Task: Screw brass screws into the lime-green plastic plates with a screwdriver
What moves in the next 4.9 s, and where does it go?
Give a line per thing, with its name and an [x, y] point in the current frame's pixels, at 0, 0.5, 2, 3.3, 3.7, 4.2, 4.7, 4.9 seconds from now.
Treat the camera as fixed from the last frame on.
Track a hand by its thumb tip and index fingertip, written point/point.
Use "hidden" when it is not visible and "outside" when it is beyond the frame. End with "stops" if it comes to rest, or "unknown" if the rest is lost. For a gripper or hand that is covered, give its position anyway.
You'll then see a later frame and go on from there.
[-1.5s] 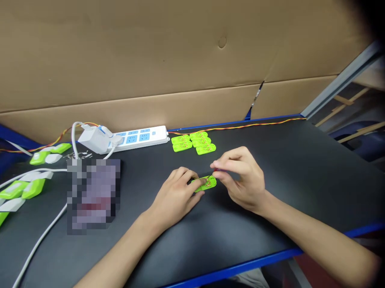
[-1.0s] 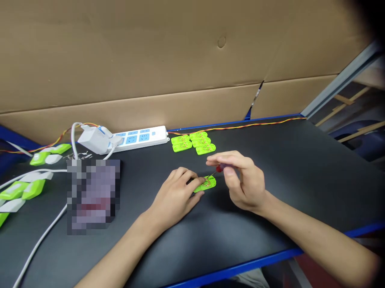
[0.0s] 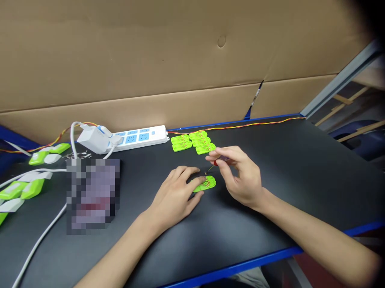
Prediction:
screwdriver with red and purple handle: [217, 163] [220, 164] [221, 163] [221, 160] [222, 153] [220, 154] stops
lime-green plastic plate: [203, 184] [203, 184] [203, 183] [201, 185] [196, 176] [193, 171] stops
left hand: [202, 191]/[205, 180] [201, 191]/[206, 176] [207, 199]/[206, 182] [202, 193]/[200, 180] [198, 182]/[195, 171] [194, 177]/[191, 167] stops
right hand: [218, 164]/[214, 152] [223, 165]/[225, 149] [223, 164]/[223, 152] [225, 150]/[226, 143] [229, 141]/[230, 141] [225, 143]/[226, 146] [225, 142]/[226, 143] [223, 144]/[223, 147]

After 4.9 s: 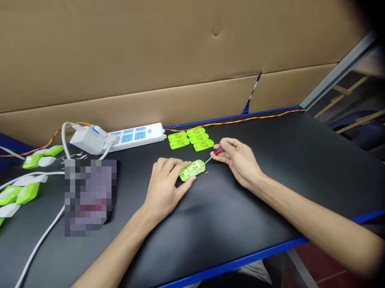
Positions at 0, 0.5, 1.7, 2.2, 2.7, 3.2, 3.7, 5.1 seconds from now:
screwdriver with red and purple handle: [217, 152] [222, 148] [217, 161] [217, 163] [223, 159] [223, 154] [227, 151] [226, 148]
lime-green plastic plate: [192, 170] [191, 167] [196, 161] [195, 162] [196, 197] [203, 178] [176, 167] hidden
left hand: [193, 175]/[191, 164] [188, 172]/[192, 159] [190, 171]/[194, 162] [190, 172]/[193, 161] [193, 203]/[189, 191] [200, 186]/[197, 176] [176, 173]/[171, 167] [179, 153]/[175, 149]
right hand: [221, 140]/[221, 143] [231, 138]/[233, 135] [218, 168]/[221, 164] [217, 168]/[218, 164] [222, 158]/[223, 149] [225, 150]/[225, 142] [224, 147]/[224, 138] [224, 147]/[221, 134]

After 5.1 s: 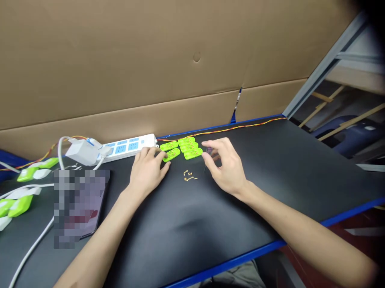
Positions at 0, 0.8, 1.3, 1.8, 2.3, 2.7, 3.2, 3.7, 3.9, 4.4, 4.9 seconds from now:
screwdriver with red and purple handle: [208, 156] [203, 169] [198, 173] [195, 174] [194, 177] [196, 181] [198, 181] [197, 180] [199, 182] stops
lime-green plastic plate: [170, 155] [192, 195] stops
left hand: [169, 161]/[166, 158] [191, 203]/[194, 194] [190, 201]/[196, 191] [190, 202]/[196, 192] [190, 202]/[197, 192] [190, 201]/[195, 194] stops
right hand: [206, 155]/[203, 144] [202, 170]/[203, 152] [197, 173]/[192, 161] [197, 177]/[189, 164] [194, 180]/[187, 174] [193, 182]/[186, 177] [201, 179]/[188, 176] [198, 180]/[188, 177] [202, 181]/[188, 177] [198, 181]/[187, 177] [202, 180]/[188, 178]

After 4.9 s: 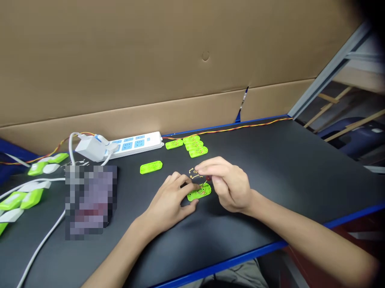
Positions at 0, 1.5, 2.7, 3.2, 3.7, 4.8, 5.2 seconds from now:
screwdriver with red and purple handle: [209, 179] [206, 176] [206, 176] [205, 175] [207, 170] [208, 175] [206, 178]
right hand: [211, 177]/[197, 174] [205, 178]/[197, 171] [209, 174]/[199, 166] [205, 177]/[197, 168] [211, 171]/[207, 159] [206, 176]/[202, 163] [204, 180]/[200, 167]

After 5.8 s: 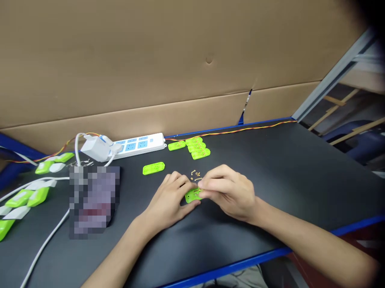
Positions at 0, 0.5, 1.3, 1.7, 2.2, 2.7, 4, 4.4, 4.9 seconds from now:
right hand: [202, 192]/[199, 189] [206, 190]/[197, 187] [213, 188]/[201, 187] [213, 189]/[200, 188] [206, 196]/[199, 193] [207, 193]/[197, 193] [209, 189]/[197, 182] [208, 188]/[198, 184] [214, 186]/[200, 181]

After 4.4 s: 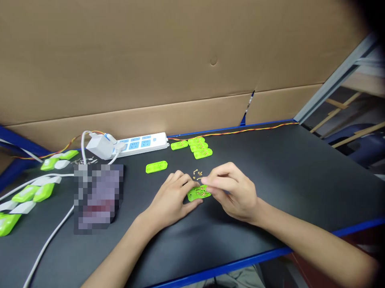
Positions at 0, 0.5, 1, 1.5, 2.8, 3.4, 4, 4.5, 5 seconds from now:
screwdriver with red and purple handle: [209, 186] [213, 182] [211, 186] [210, 186] [213, 169] [218, 166] [220, 161] [217, 157] [216, 158]
lime-green plastic plate: [200, 193] [199, 192] [199, 193] [199, 193] [199, 193] [198, 191] [196, 186] [191, 176] [190, 175]
left hand: [201, 199]/[199, 189] [201, 200]/[199, 189] [201, 200]/[199, 189] [201, 200]/[199, 189] [202, 199]/[201, 179] [201, 199]/[195, 188] [199, 192]/[193, 181] [193, 182]/[188, 174] [192, 181]/[187, 173]
right hand: [212, 186]/[203, 181] [218, 184]/[205, 178] [211, 187]/[203, 182] [217, 187]/[205, 183] [216, 172]/[217, 167] [219, 159]/[220, 152] [226, 150]/[229, 146] [226, 147]/[225, 148] [223, 148]/[224, 150]

